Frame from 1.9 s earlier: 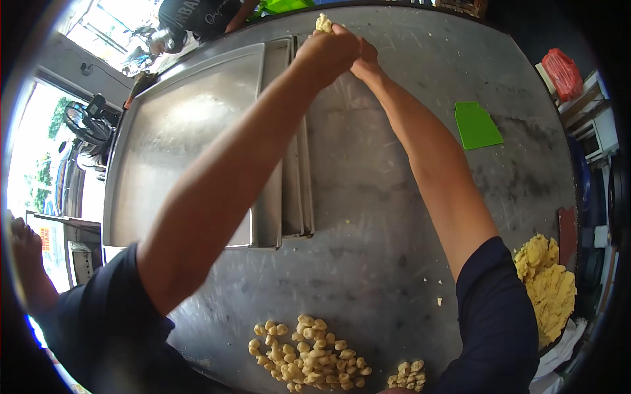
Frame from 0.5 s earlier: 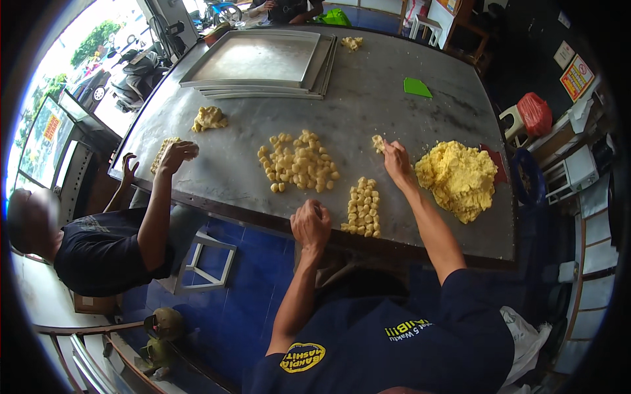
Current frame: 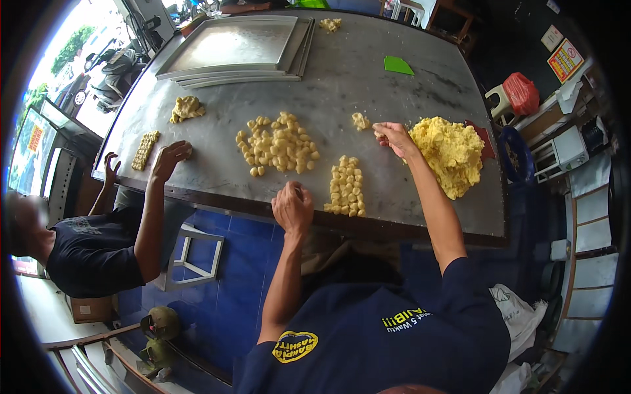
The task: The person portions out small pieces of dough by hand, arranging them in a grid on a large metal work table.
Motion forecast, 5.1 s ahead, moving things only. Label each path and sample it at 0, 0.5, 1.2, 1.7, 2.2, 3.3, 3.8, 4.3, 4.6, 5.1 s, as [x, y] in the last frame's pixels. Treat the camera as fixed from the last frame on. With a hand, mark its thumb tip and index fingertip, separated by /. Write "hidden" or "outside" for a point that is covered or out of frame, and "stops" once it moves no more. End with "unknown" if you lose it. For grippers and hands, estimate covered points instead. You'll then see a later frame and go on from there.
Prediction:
left hand: [303, 189]/[301, 188] [305, 189]/[302, 189] [340, 172]/[335, 170] [321, 163]/[322, 162] [322, 168]/[323, 166] [337, 187]/[332, 181] [336, 167]/[334, 167] [334, 164]/[333, 160] [316, 169]/[316, 166] [317, 175]/[321, 173]
right hand: [375, 126]/[373, 127] [370, 143]/[369, 140] [369, 144]/[365, 143] [372, 145]/[368, 138] [372, 145]/[368, 136] [371, 148]/[367, 140] [350, 168]/[345, 155] [348, 170]/[344, 152] [356, 161]/[353, 152] [364, 153]/[359, 148]

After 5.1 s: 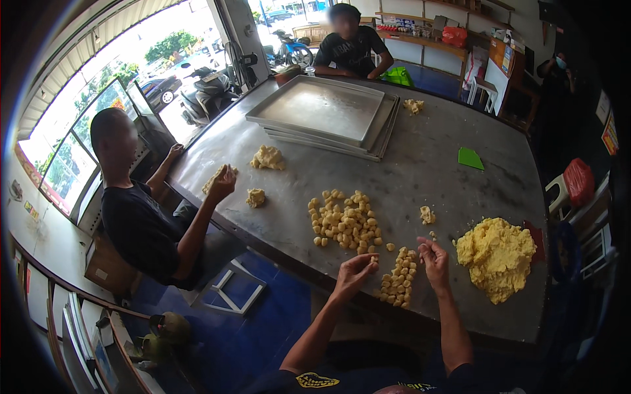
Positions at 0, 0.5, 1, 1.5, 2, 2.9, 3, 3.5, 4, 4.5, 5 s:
left hand: [374, 260]/[378, 258] [376, 261]/[372, 252] [374, 264]/[373, 262] [375, 265]/[374, 263] [375, 266]/[375, 263] [376, 264]/[375, 262] [376, 264]/[375, 262] [375, 264]/[374, 262] [383, 272]/[383, 264] [384, 280]/[383, 275] [376, 267]/[378, 259]
right hand: [422, 247]/[419, 241] [429, 271]/[426, 261] [418, 272]/[419, 266] [415, 276]/[413, 270] [407, 267]/[407, 262] [404, 265]/[401, 260] [403, 269]/[399, 264] [392, 276]/[389, 274] [411, 255]/[406, 248] [436, 224]/[437, 218] [444, 222]/[443, 218]

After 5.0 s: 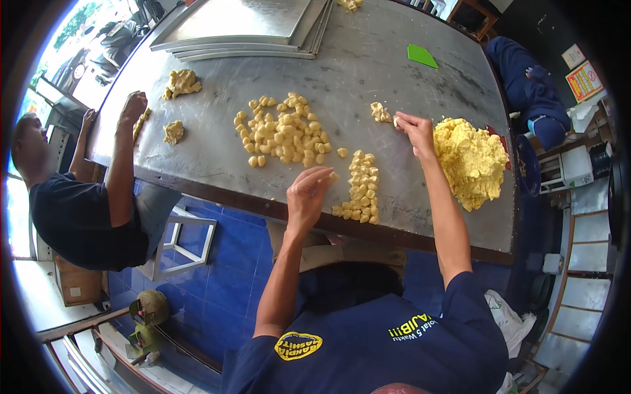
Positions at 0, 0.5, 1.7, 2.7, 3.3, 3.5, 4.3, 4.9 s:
small dough ball: [333, 176] [335, 181] [335, 181] [336, 179] [323, 180] [320, 175] [369, 141] hidden
left hand: [327, 179]/[328, 169] [328, 179]/[328, 171] [328, 179]/[330, 172] [326, 178]/[325, 171] [321, 175]/[323, 173] [317, 171]/[323, 170] [321, 165]/[317, 153] [329, 165]/[336, 157]
right hand: [397, 119]/[395, 115] [384, 165]/[378, 162] [363, 198]/[357, 195] [340, 186]/[334, 162] [382, 117]/[387, 109] [387, 115]/[384, 108] [369, 147]/[364, 138] [339, 165]/[334, 151]

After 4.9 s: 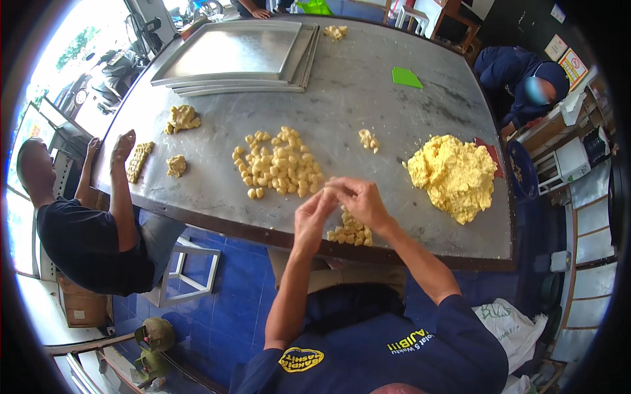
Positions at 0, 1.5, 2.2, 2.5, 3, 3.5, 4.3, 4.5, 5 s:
left hand: [324, 193]/[330, 185] [309, 188]/[298, 183] [313, 206]/[310, 202] [315, 205]/[312, 201] [315, 207]/[312, 203] [316, 206]/[312, 203] [315, 207]/[312, 204] stops
right hand: [333, 193]/[327, 180] [385, 146]/[383, 141] [377, 215]/[372, 206] [369, 221]/[366, 214] [371, 226]/[367, 218] [365, 236]/[361, 231] [365, 245]/[360, 238] [363, 244]/[358, 239] [346, 243]/[342, 236]

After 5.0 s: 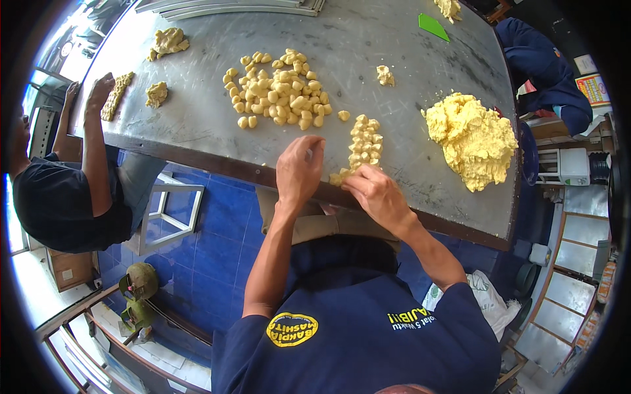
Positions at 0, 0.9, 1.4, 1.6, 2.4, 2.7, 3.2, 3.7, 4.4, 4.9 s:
small dough ball: hidden hidden hidden hidden hidden hidden hidden [354, 130] [350, 82] [350, 82]
left hand: [323, 146]/[322, 142] [320, 145]/[317, 135] [301, 132]/[305, 137] [303, 129]/[310, 130] [335, 119]/[326, 103] [345, 121]/[340, 111] [335, 116]/[337, 118] [340, 128]/[343, 121] [355, 132]/[351, 124] [337, 111]/[334, 106]
right hand: [351, 190]/[348, 182] [382, 135]/[372, 122] [380, 113]/[379, 99] [387, 110]/[381, 102] [366, 125]/[352, 113] [376, 129]/[368, 119] [385, 117]/[380, 104] [380, 127]/[377, 114] [377, 145]/[362, 117] [381, 148]/[369, 134]

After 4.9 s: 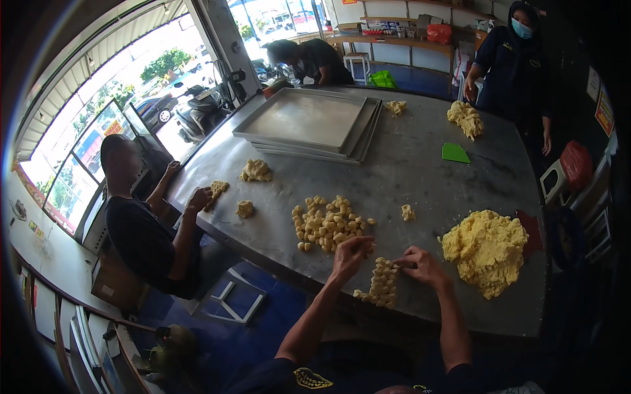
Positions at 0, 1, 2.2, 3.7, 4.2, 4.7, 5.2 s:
left hand: [369, 243]/[369, 239] [357, 235]/[356, 227] [365, 250]/[369, 250] [380, 272]/[377, 264] [362, 250]/[365, 248] [360, 248]/[367, 247] [359, 248]/[361, 245]
right hand: [405, 271]/[395, 261] [408, 246]/[404, 238] [405, 251]/[403, 239] [397, 264]/[388, 244] [401, 263]/[396, 255] [408, 258]/[403, 249] [408, 252]/[401, 244]

